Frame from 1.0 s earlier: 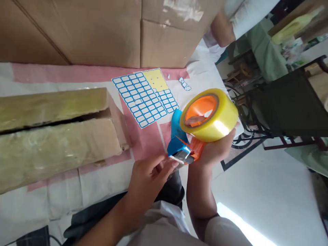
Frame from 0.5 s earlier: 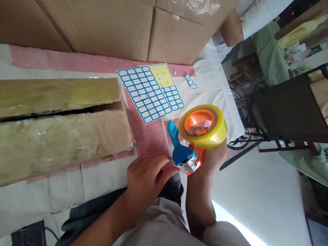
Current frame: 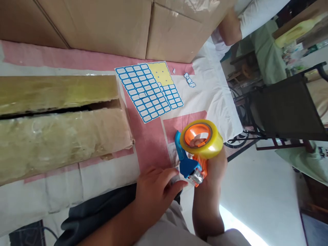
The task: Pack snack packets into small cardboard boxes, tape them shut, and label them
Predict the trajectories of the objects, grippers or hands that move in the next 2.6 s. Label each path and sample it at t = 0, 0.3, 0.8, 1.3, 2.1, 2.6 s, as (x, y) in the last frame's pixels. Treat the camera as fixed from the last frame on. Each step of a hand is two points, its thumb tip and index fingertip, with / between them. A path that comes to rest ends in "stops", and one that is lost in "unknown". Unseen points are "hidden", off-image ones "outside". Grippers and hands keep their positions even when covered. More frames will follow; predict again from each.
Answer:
orange and blue tape dispenser with yellow roll: (197, 149) (184, 154) (191, 146) (194, 137) (199, 121) (199, 121)
piece of clear tape: hidden (173, 186) (168, 177) (158, 165) (153, 164) (125, 195)
left hand: (185, 181)/(177, 173) (188, 185)/(168, 192) (176, 179)/(165, 176) (159, 162)/(153, 169) (145, 164)/(152, 165) (117, 198)/(128, 192)
right hand: (211, 138)/(206, 139) (203, 135)/(189, 137) (212, 137)/(199, 132) unknown

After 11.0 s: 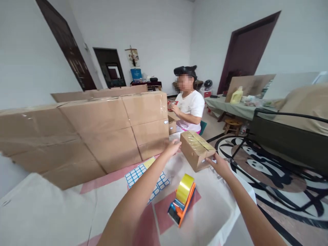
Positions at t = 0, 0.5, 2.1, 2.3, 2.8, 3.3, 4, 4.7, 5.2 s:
small cardboard box with glossy taped flaps: (197, 150) (182, 137) stops
purple snack packet: hidden (7, 181) outside (38, 238) (127, 237) (126, 222) (144, 220) outside outside
left hand: (183, 143)/(182, 144) outside outside outside outside outside outside outside outside
right hand: (208, 159)/(210, 156) (169, 148)/(171, 151) outside outside outside/(139, 231) outside/(122, 221) outside/(186, 216) outside outside

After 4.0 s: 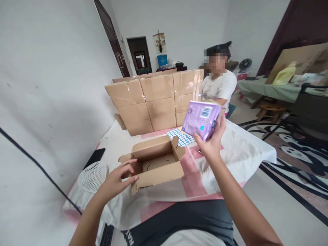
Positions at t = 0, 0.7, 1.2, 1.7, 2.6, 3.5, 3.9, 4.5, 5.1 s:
small cardboard box with tabbed flaps: (155, 163) (156, 165) (154, 157) (156, 157) (160, 158) (160, 154) (163, 155) (162, 159) (164, 158)
purple snack packet: (201, 120) (149, 146) (148, 145) (157, 155) (161, 153) hidden hidden hidden hidden
left hand: (137, 176)/(132, 178) (142, 170)/(137, 172) (145, 166)/(139, 168) (145, 165)/(139, 168) (130, 170)/(140, 148) (139, 156)/(135, 151) (145, 154)/(142, 141) (164, 167)/(162, 149) (165, 161)/(162, 148)
right hand: (195, 135)/(223, 116) (159, 158)/(144, 164) (158, 149)/(142, 143) (161, 155)/(157, 156) (174, 150)/(168, 148) (179, 140)/(175, 131) (183, 140)/(177, 135) (200, 146)/(198, 142) unknown

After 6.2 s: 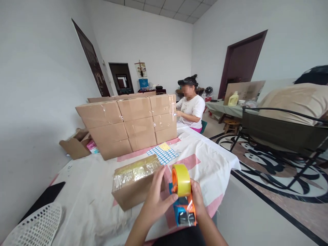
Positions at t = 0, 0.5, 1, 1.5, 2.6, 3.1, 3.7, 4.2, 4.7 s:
orange and blue tape dispenser with yellow roll: (182, 194) (183, 196) (182, 192) (188, 172) (188, 180) (183, 185) (183, 197) (181, 197) (186, 165)
piece of clear tape: hidden hidden hidden (180, 202) (179, 206) hidden hidden hidden (146, 205)
left hand: (175, 194)/(167, 170) (177, 195)/(177, 187) (179, 200)/(180, 210) (179, 200)/(178, 216) (179, 200)/(173, 211) (182, 196)/(175, 207) (175, 214)/(169, 226) (174, 209)/(167, 225) (143, 199)/(144, 207)
right hand: (193, 181)/(179, 182) (191, 185)/(183, 184) (190, 188)/(182, 187) (197, 166)/(185, 169) (197, 170)/(191, 170) (189, 176)/(186, 179) (190, 182)/(188, 186) (189, 181)/(186, 190) (187, 157)/(187, 161)

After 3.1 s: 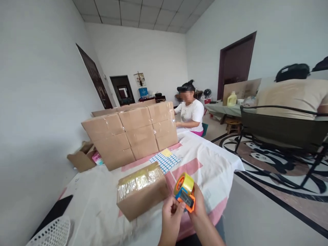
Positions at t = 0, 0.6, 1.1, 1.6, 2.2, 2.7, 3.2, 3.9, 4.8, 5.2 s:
orange and blue tape dispenser with yellow roll: (184, 191) (184, 203) (182, 203) (186, 171) (187, 159) stops
piece of clear tape: hidden hidden hidden (148, 212) (147, 206) (152, 197) (150, 173) hidden hidden hidden
left hand: (183, 202)/(178, 214) (176, 220)/(173, 234) (175, 215)/(170, 232) (146, 207)/(147, 216) (144, 203)/(145, 201) (152, 197)/(150, 194) (144, 189)/(138, 177) (144, 194)/(146, 185) (126, 199)/(126, 189) (126, 201)/(126, 190)
right hand: (190, 181)/(187, 185) (189, 187)/(188, 191) (188, 186)/(186, 195) (186, 162)/(187, 166) (193, 155)/(192, 158) (151, 184)/(151, 190) (145, 164)/(149, 167) (163, 148)/(164, 146) unknown

